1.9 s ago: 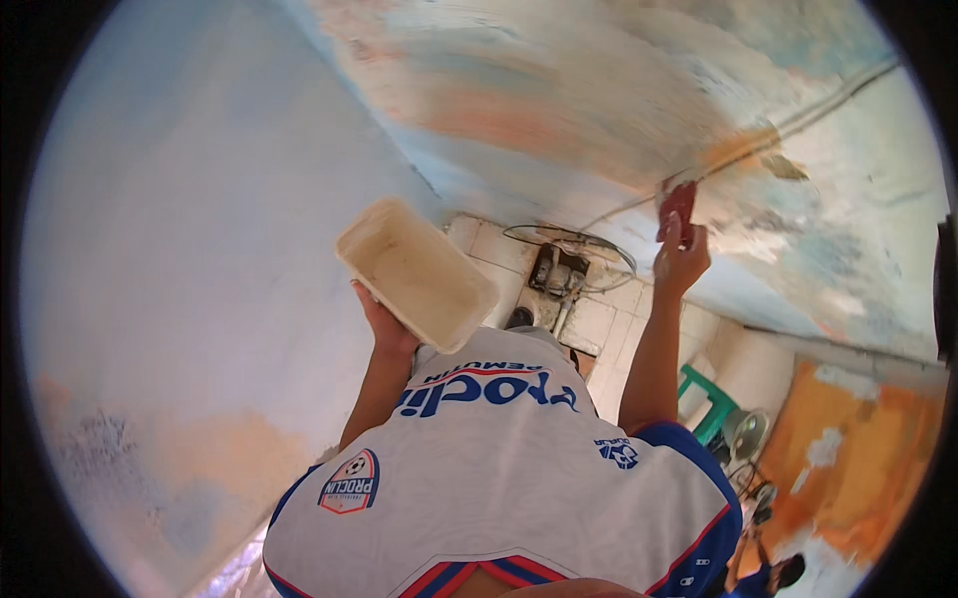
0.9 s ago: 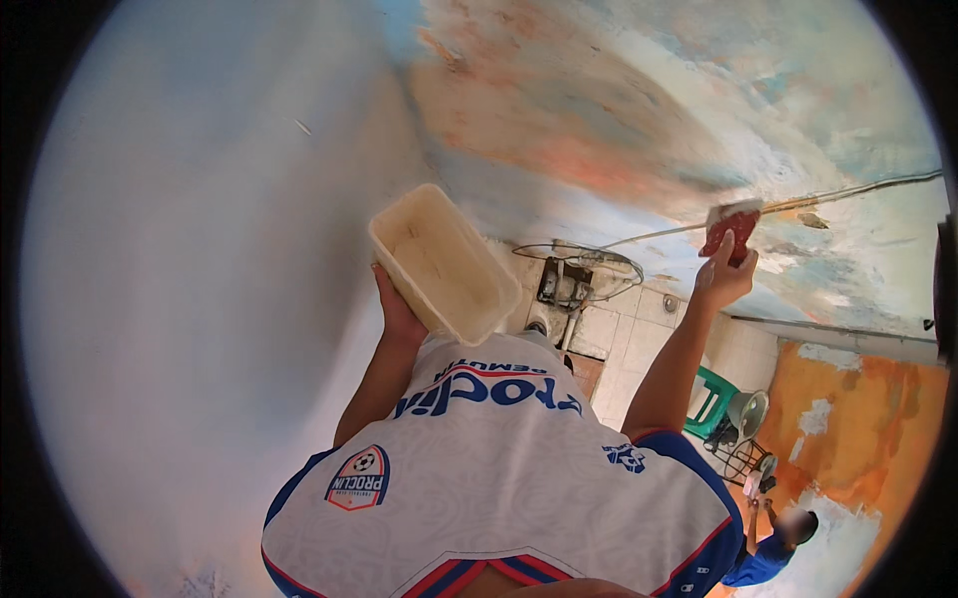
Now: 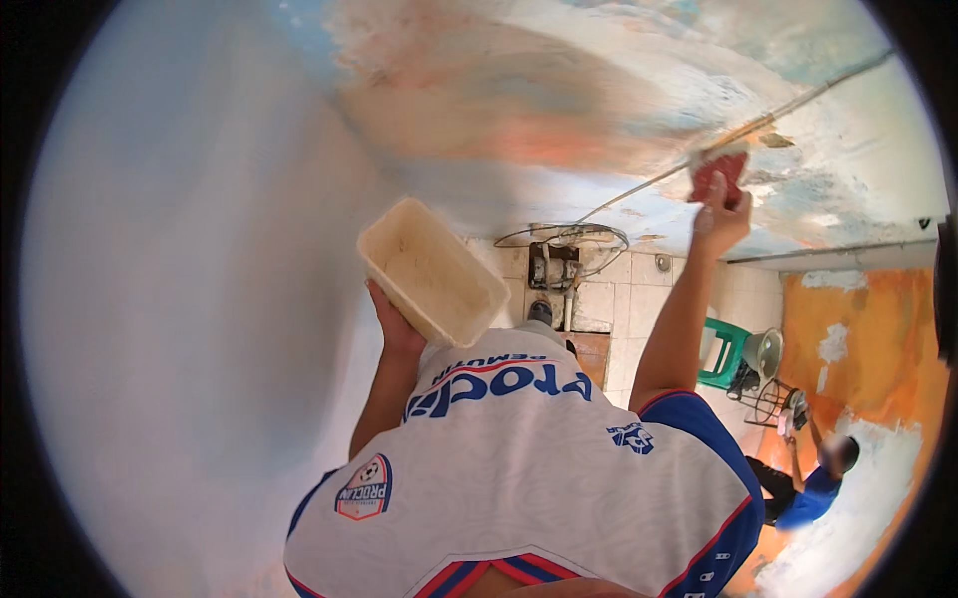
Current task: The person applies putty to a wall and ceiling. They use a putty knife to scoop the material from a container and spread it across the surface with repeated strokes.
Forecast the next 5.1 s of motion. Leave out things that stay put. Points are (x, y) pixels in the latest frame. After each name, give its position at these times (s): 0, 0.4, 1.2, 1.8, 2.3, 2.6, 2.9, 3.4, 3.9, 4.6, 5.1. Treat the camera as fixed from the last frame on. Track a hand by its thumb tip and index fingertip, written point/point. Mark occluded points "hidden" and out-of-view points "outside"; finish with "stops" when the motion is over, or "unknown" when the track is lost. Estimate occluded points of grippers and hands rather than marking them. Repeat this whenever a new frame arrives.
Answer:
beige plastic putty container: (433, 272) (451, 270) (544, 260) (505, 222) (404, 273) (398, 261) (403, 272) (404, 273) (402, 272) (411, 282) (418, 289)
red putty knife: (718, 173) (612, 110) (698, 142) (665, 204) (392, 110) (396, 61) (365, 50) (372, 33) (422, 48) (351, 89) (691, 144)
left hand: (366, 282)/(401, 253) (397, 292)/(424, 252) (495, 276)/(513, 240) (448, 243)/(483, 201) (351, 303)/(376, 260) (340, 287)/(371, 248) stops
right hand: (706, 167)/(707, 182) (617, 118)/(627, 115) (701, 155)/(708, 163) (689, 219)/(707, 228) (404, 122)/(424, 117) (406, 68)/(431, 68) (379, 58)/(399, 47) (381, 42)/(400, 28) (399, 67)/(416, 54) (372, 104)/(377, 89) (684, 151)/(681, 155)

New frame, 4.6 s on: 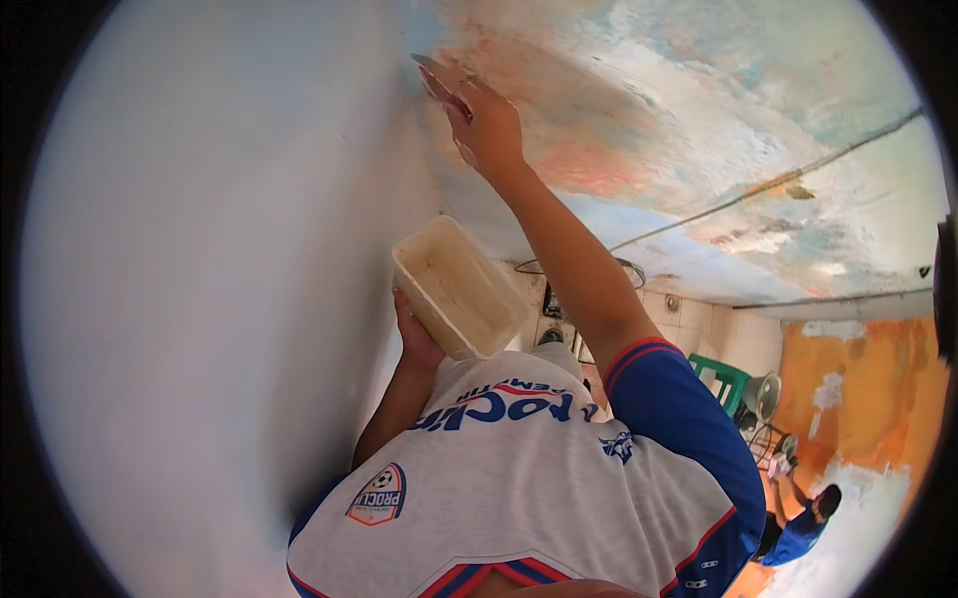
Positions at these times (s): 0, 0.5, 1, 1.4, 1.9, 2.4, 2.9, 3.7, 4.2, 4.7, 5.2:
beige plastic putty container: (460, 288) (464, 296) (466, 303) (539, 293) (484, 351) (445, 328) (447, 309) (452, 318) (442, 338) (460, 336) (618, 287)
red putty knife: (440, 88) (730, 189) (547, 126) (750, 219) (498, 185) (588, 161) (576, 199) (686, 223) (475, 212) (630, 214) (713, 285)
right hand: (458, 107)/(465, 94) (724, 194)/(720, 197) (548, 143)/(548, 136) (747, 221)/(746, 234) (508, 204)/(522, 205) (587, 169)/(594, 165) (587, 213)/(593, 221) (685, 230)/(692, 242) (483, 221)/(489, 220) (629, 221)/(640, 232) (724, 305)/(732, 315)

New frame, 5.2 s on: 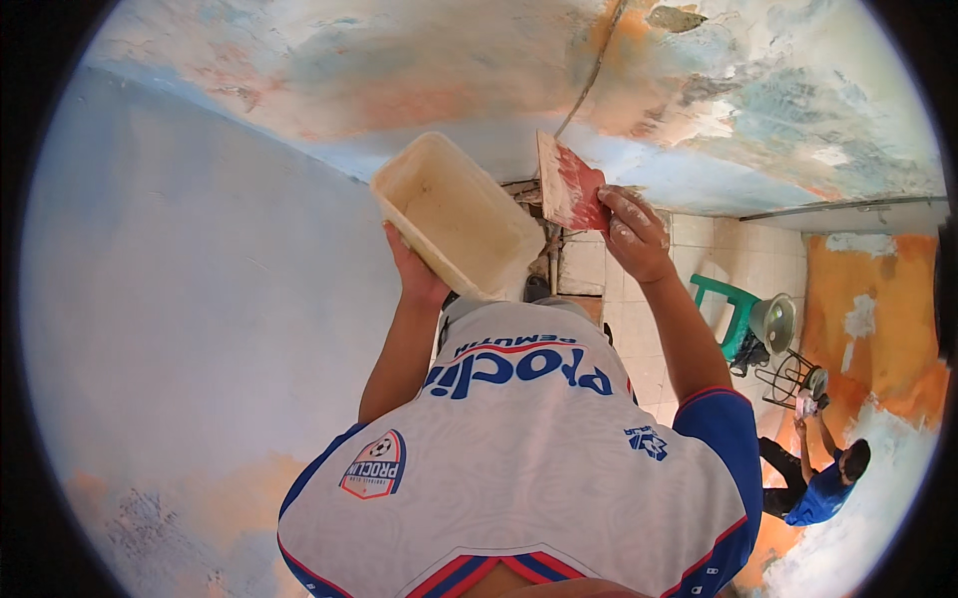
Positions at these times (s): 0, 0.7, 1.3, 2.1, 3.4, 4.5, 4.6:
beige plastic putty container: (457, 215) (465, 249) (429, 316) (449, 332) (652, 301) (462, 278) (460, 281)
red putty knife: (573, 187) (537, 247) (460, 366) (464, 401) (731, 353) (554, 357) (551, 356)
left hand: (384, 226)/(423, 195) (375, 260)/(419, 203) (352, 365)/(389, 289) (371, 345)/(418, 290) (578, 330)/(602, 257) (378, 314)/(411, 257) (374, 309)/(411, 255)
right hand: (602, 211)/(616, 223) (578, 270)/(608, 249) (452, 362)/(438, 348) (465, 406)/(448, 392) (747, 356)/(748, 330) (597, 379)/(597, 362) (593, 379)/(590, 370)

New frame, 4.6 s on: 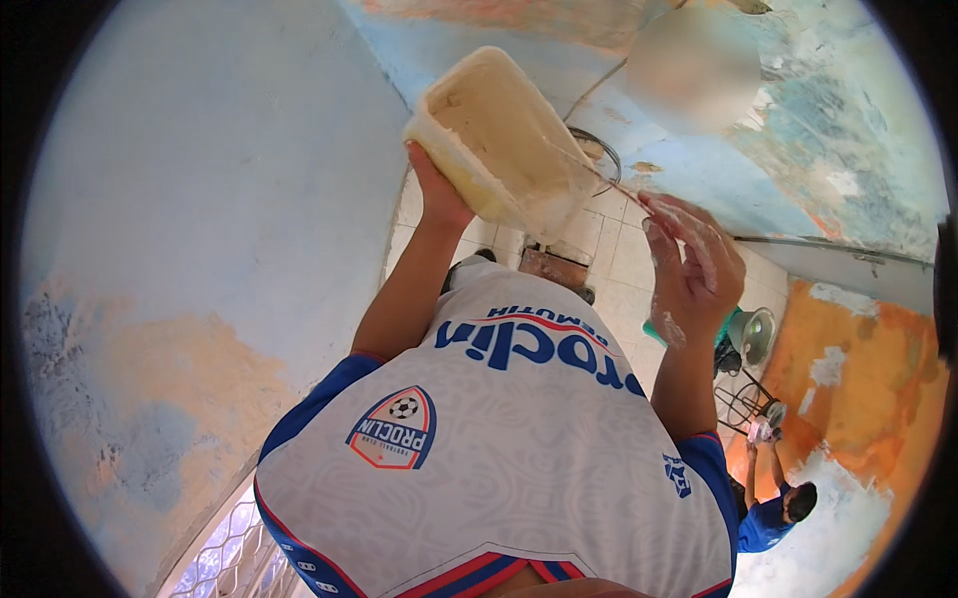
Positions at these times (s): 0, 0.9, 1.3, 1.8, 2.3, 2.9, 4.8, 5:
beige plastic putty container: (500, 142) (501, 164) (494, 161) (482, 154) (474, 149) (465, 144) (606, 142) (548, 106)
red putty knife: (615, 185) (537, 152) (509, 154) (495, 131) (491, 141) (481, 166) (736, 174) (697, 161)
left hand: (401, 141)/(456, 107) (421, 134)/(495, 106) (404, 140)/(474, 108) (393, 131)/(461, 102) unknown
right hand: (652, 225)/(656, 205) (559, 225)/(546, 210) (543, 212)/(535, 176) (510, 183)/(505, 130) (503, 182)/(481, 145) (509, 188)/(491, 145) (745, 179)/(743, 165) (700, 167)/(701, 157)

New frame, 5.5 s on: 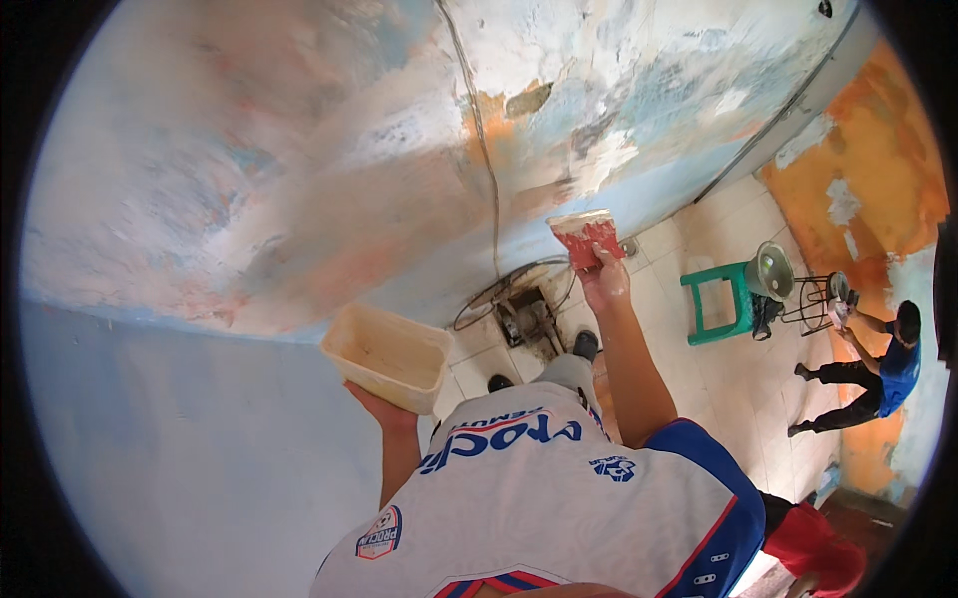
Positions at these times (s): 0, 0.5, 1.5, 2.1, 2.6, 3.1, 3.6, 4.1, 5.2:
beige plastic putty container: (386, 356) (405, 337) (495, 296) (580, 287) (691, 239) (683, 202) (693, 195) (700, 195) (722, 196)
red putty knife: (585, 238) (619, 176) (711, 151) (757, 187) (842, 91) hidden hidden hidden hidden
left hand: (343, 379)/(367, 340) (372, 359)/(394, 319) (455, 319)/(478, 280) (546, 302)/(565, 273) (673, 246)/(679, 219) (667, 212)/(668, 187) (680, 206)/(680, 185) (689, 206)/(686, 186) (711, 206)/(708, 184)
right hand: (595, 245)/(594, 230) (635, 186)/(629, 169) (723, 165)/(721, 147) (769, 198)/(764, 185) (852, 101)/(849, 86) unknown

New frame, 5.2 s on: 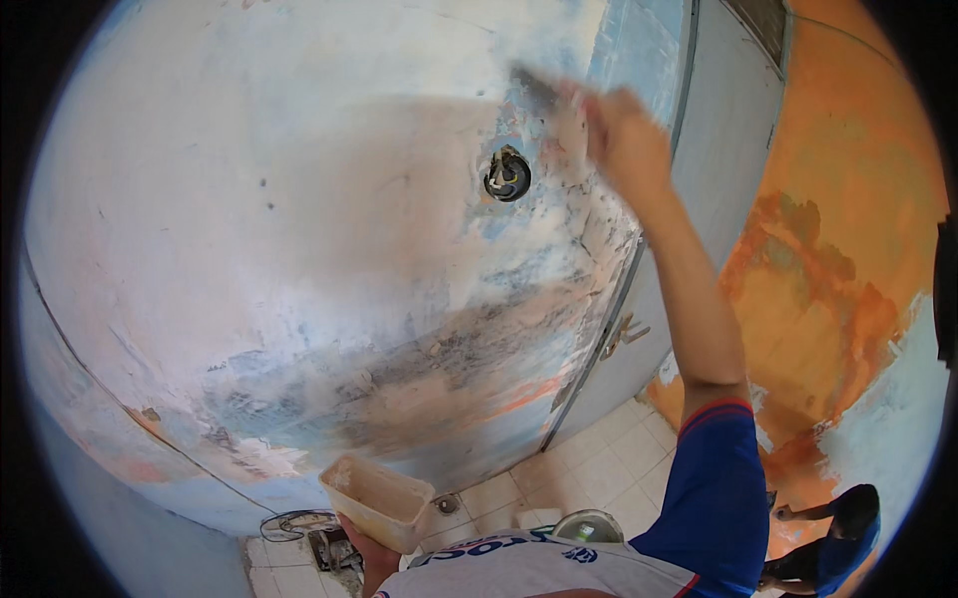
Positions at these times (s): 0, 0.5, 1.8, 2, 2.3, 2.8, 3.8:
beige plastic putty container: (377, 502) (379, 510) (383, 511) (387, 508) (405, 504) (393, 512) (388, 499)
red putty knife: (584, 114) (576, 162) outside (574, 12) (550, 173) (513, 178) (500, 315)
left hand: (338, 513)/(364, 487) (343, 519)/(368, 497) (346, 529)/(369, 502) (346, 527)/(368, 498) (361, 517)/(386, 493) (354, 527)/(379, 500) (342, 517)/(360, 485)
right hand: (589, 109)/(578, 80) (592, 170)/(582, 141) outside (576, 51)/(560, 8) (569, 197)/(553, 155) (536, 202)/(515, 161) (533, 331)/(527, 297)

